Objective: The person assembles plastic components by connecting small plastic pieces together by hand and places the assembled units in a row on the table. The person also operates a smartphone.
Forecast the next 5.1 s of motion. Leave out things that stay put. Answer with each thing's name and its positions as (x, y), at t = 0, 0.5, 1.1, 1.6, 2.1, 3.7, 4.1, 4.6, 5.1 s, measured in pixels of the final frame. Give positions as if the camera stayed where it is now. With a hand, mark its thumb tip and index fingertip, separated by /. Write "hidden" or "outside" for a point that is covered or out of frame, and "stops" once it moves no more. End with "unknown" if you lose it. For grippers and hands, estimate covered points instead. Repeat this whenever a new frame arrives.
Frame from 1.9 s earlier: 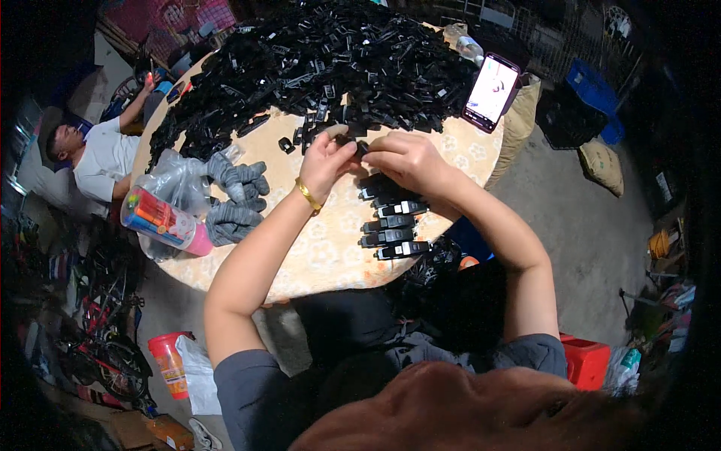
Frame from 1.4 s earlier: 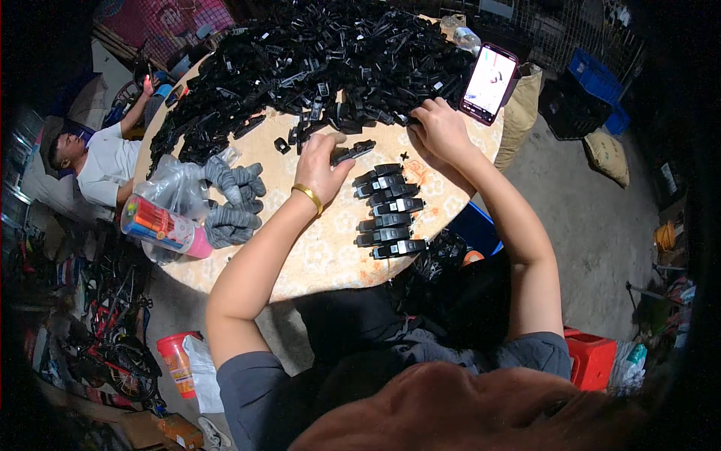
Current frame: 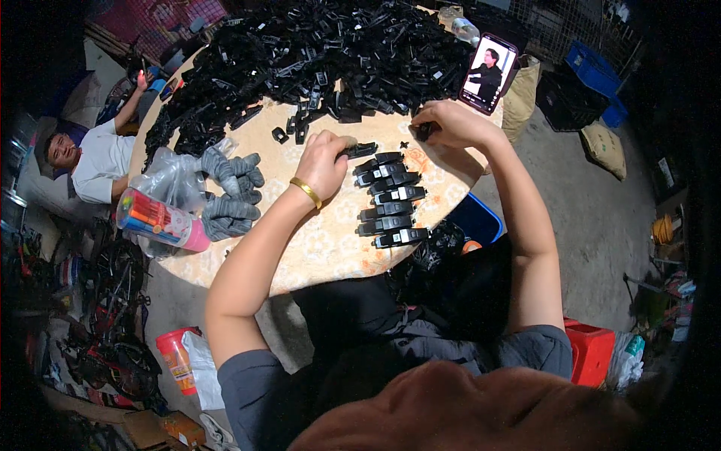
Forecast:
black plastic buckle: (384, 224) (384, 224) (384, 224) (394, 260) hidden hidden hidden hidden hidden
black plastic buckle: (386, 210) (386, 210) (386, 210) (399, 244) (395, 245) (395, 245) (395, 245) (395, 245) hidden
black plastic buckle: (399, 195) (399, 195) (399, 195) (418, 223) (414, 224) (414, 224) (414, 224) (414, 224) hidden
black plastic buckle: (395, 182) (395, 182) (395, 182) (413, 210) stops
black plastic buckle: (381, 174) (381, 174) (381, 174) (402, 200) (403, 208) stops
black plastic buckle: (379, 161) (379, 161) (379, 161) (398, 185) (402, 195) stops
black plastic buckle: (356, 150) (359, 148) (370, 150) (389, 172) (396, 182) stops
black plastic buckle: hidden hidden hidden hidden (372, 149) (365, 153) (360, 152) (385, 162) (388, 177)
small black plastic clip: (425, 131) (382, 138) hidden hidden hidden hidden hidden hidden hidden
small black plastic clip: hidden hidden hidden hidden hidden (408, 133) (378, 145) hidden hidden
left hand: (345, 157)/(352, 141) (352, 159)/(348, 147) (359, 159)/(354, 150) (382, 177)/(382, 172) (374, 159)/(366, 148) (355, 161)/(351, 148) (358, 163)/(353, 153) (369, 175)/(368, 162) (376, 153)/(365, 129)
right hand: (430, 139)/(417, 125) (387, 147)/(382, 132) (379, 149)/(373, 135) (352, 78)/(354, 75) (382, 135)/(383, 142) (412, 142)/(410, 128) (384, 156)/(380, 143) (435, 90)/(439, 85) (421, 90)/(421, 94)

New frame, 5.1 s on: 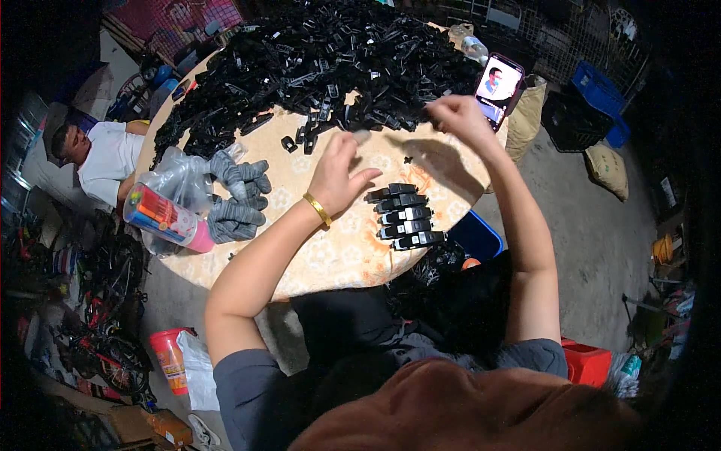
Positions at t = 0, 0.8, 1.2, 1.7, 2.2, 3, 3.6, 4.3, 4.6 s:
black plastic buckle: (404, 229) (404, 229) (404, 229) (404, 229) (404, 229) (404, 229) (404, 231) (407, 245) (407, 245)
black plastic buckle: (404, 215) (404, 215) (404, 215) (404, 215) (404, 215) (404, 215) (404, 218) (407, 230) (407, 230)
black plastic buckle: (401, 203) (401, 203) (401, 203) (401, 203) (401, 203) (401, 203) (400, 206) (402, 218) (402, 218)
black plastic buckle: (392, 192) (392, 192) (392, 192) (392, 192) (392, 192) (392, 192) (386, 195) (389, 208) (389, 208)
black plastic buckle: (433, 115) (372, 163) (378, 173) (378, 171) (373, 171) (378, 173) (389, 181) (387, 195) (387, 195)
black plastic buckle: hidden hidden hidden hidden hidden hidden (404, 117) (379, 173) (374, 170)
small black plastic clip: hidden hidden (429, 109) (422, 145) (395, 162) (393, 166) hidden hidden hidden
left hand: (380, 168)/(370, 144) (366, 171)/(365, 157) (370, 180)/(369, 168) (369, 179)/(363, 164) (363, 181)/(354, 169) (367, 182)/(363, 171) (376, 189)/(372, 180) (372, 178)/(368, 162) (366, 177)/(361, 165)
right hand: (427, 107)/(426, 111) (411, 116)/(399, 103) (424, 111)/(419, 101) (430, 152)/(424, 136) (400, 173)/(396, 160) (401, 177)/(395, 163) (404, 122)/(403, 110) (386, 162)/(379, 154) (417, 154)/(410, 143)

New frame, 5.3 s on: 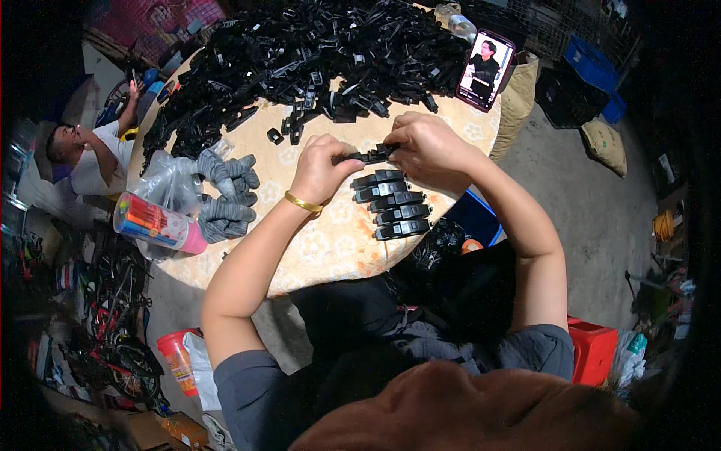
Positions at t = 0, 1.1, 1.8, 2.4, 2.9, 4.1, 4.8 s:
black plastic buckle: (365, 157) (382, 171) stops
black plastic buckle: hidden hidden (314, 66) (366, 139) (362, 159) (365, 152) (365, 159)
left hand: (358, 167)/(352, 158) (360, 148)/(360, 143) (344, 131)/(320, 110) (360, 151)/(356, 136) (360, 169)/(354, 156) stops
right hand: (397, 159)/(390, 144) (317, 97)/(314, 95) (313, 75)/(313, 60) (366, 126)/(365, 116) (377, 144)/(369, 129) (396, 148)/(391, 140) (338, 130)/(335, 123)

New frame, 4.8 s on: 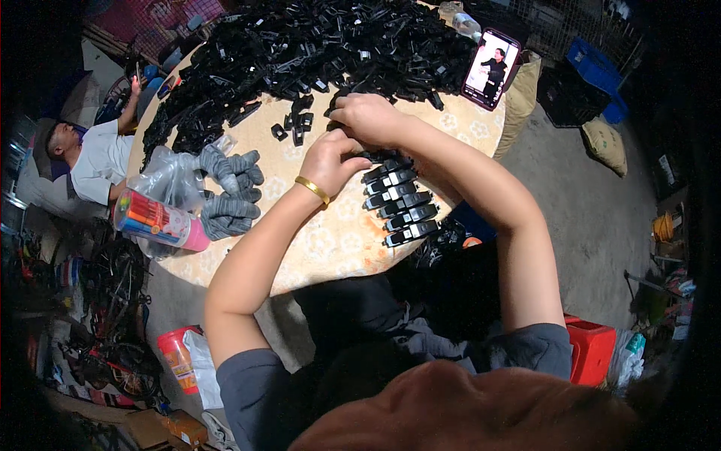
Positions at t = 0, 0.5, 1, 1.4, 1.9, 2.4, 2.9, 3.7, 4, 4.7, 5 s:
black plastic buckle: (404, 204) (404, 204) (404, 204) (404, 204) (404, 204) (404, 236) hidden hidden hidden hidden hidden
black plastic buckle: (390, 195) (390, 195) (390, 195) (390, 195) (390, 195) (394, 222) (395, 237) stops
black plastic buckle: (390, 182) (390, 182) (390, 182) (390, 182) (390, 182) (394, 207) (397, 222) stops
black plastic buckle: (388, 169) (388, 169) (388, 169) (388, 169) (388, 169) (394, 194) (398, 207) stops
black plastic buckle: (370, 156) (367, 152) (368, 152) (375, 152) (377, 152) (396, 178) (398, 193) stops
black plastic buckle: hidden hidden hidden hidden hidden (377, 102) (363, 149) (365, 153) (369, 157) (362, 150) (373, 168)
small black plastic clip: (335, 118) (382, 144) (380, 144) (394, 142) (392, 146) hidden hidden hidden hidden hidden hidden
small black plastic clip: hidden hidden hidden hidden hidden hidden hidden hidden (402, 122) (378, 143) hidden
left hand: (365, 164)/(358, 153) (367, 162)/(358, 152) (367, 162)/(359, 153) (367, 162)/(359, 153) (366, 164)/(358, 156) (384, 187)/(379, 175) (374, 159)/(366, 135) (347, 161)/(351, 150) (359, 163)/(357, 149) (353, 158)/(347, 148) (366, 177)/(363, 165)
right hand: (343, 127)/(339, 119) (386, 137)/(379, 138) (388, 152)/(384, 139) (410, 149)/(402, 137) (408, 149)/(398, 138) (378, 115)/(377, 96) (376, 146)/(364, 141) (382, 152)/(394, 144) (385, 138)/(378, 116) (390, 151)/(381, 140) (382, 168)/(378, 159)

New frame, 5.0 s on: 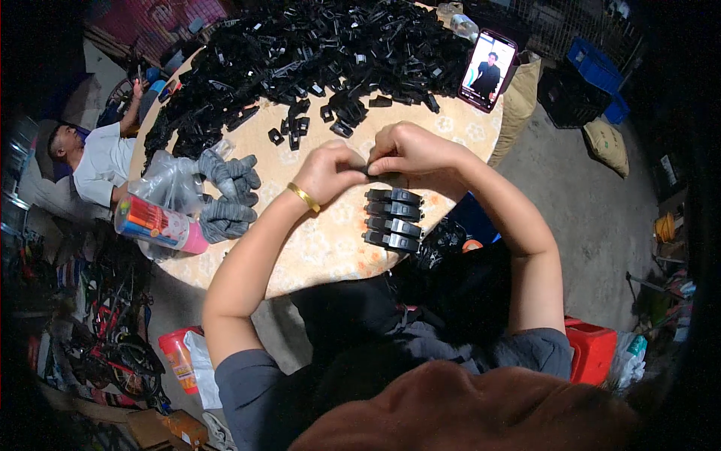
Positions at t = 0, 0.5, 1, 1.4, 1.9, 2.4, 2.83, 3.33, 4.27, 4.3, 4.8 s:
black plastic buckle: (368, 171) (391, 187) stops
black plastic buckle: hidden hidden hidden (334, 128) (356, 152) (346, 155) (364, 162) (366, 161) (371, 177) stops
black plastic buckle: hidden hidden hidden hidden hidden hidden hidden hidden (320, 124) (320, 124) (359, 165)
small black plastic clip: hidden hidden hidden hidden (386, 138) (391, 168) (384, 149) hidden hidden hidden hidden
small black plastic clip: hidden hidden hidden hidden hidden hidden hidden hidden (376, 128) (375, 128) (381, 148)
left hand: (362, 180)/(359, 168) (383, 183)/(377, 178) (316, 121)/(308, 108) (322, 135)/(317, 125) (356, 162)/(356, 142) (335, 159)/(336, 140) (359, 169)/(352, 156) (358, 172)/(350, 161) (315, 124)/(315, 119) (315, 124)/(315, 119) (350, 160)/(349, 156)
right hand: (377, 171)/(374, 162) (313, 93)/(320, 77) (327, 120)/(314, 109) (362, 167)/(360, 149) (396, 141)/(388, 124) (396, 176)/(384, 161) (393, 163)/(385, 147) (383, 166)/(373, 150) (384, 132)/(380, 125) (383, 133)/(379, 127) (385, 146)/(384, 140)

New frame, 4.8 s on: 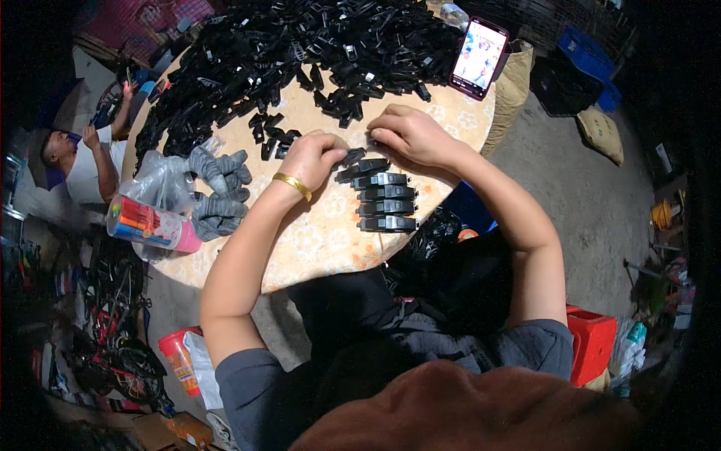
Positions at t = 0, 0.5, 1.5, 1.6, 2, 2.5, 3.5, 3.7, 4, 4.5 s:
black plastic buckle: (363, 169) (363, 169) (354, 184) (360, 192) (387, 232) stops
black plastic buckle: (350, 157) (348, 153) (351, 174) (357, 183) (386, 218) stops
gray work glove: (220, 170) (220, 170) (220, 170) (220, 170) (220, 170) (220, 170) (220, 170) (220, 170) (234, 141) (245, 142)
gray work glove: (217, 213) (217, 213) (217, 213) (217, 213) (217, 213) (217, 213) (217, 213) (217, 213) (214, 217) (233, 205)
left hand: (342, 153)/(340, 148) (343, 163)/(338, 150) (288, 119)/(261, 107) (297, 121)/(271, 112) (386, 107)/(362, 83) (193, 94)/(172, 117) (163, 139)/(150, 162) (192, 114)/(178, 136) (276, 59)/(250, 74) (207, 134)/(199, 129)
right hand: (376, 137)/(376, 131) (369, 153)/(365, 135) (356, 195)/(345, 164) (362, 207)/(351, 175) (385, 223)/(378, 215) (394, 206)/(388, 203) (385, 209)/(382, 203) (389, 203)/(386, 200) (385, 200)/(384, 198) (387, 196)/(387, 194)

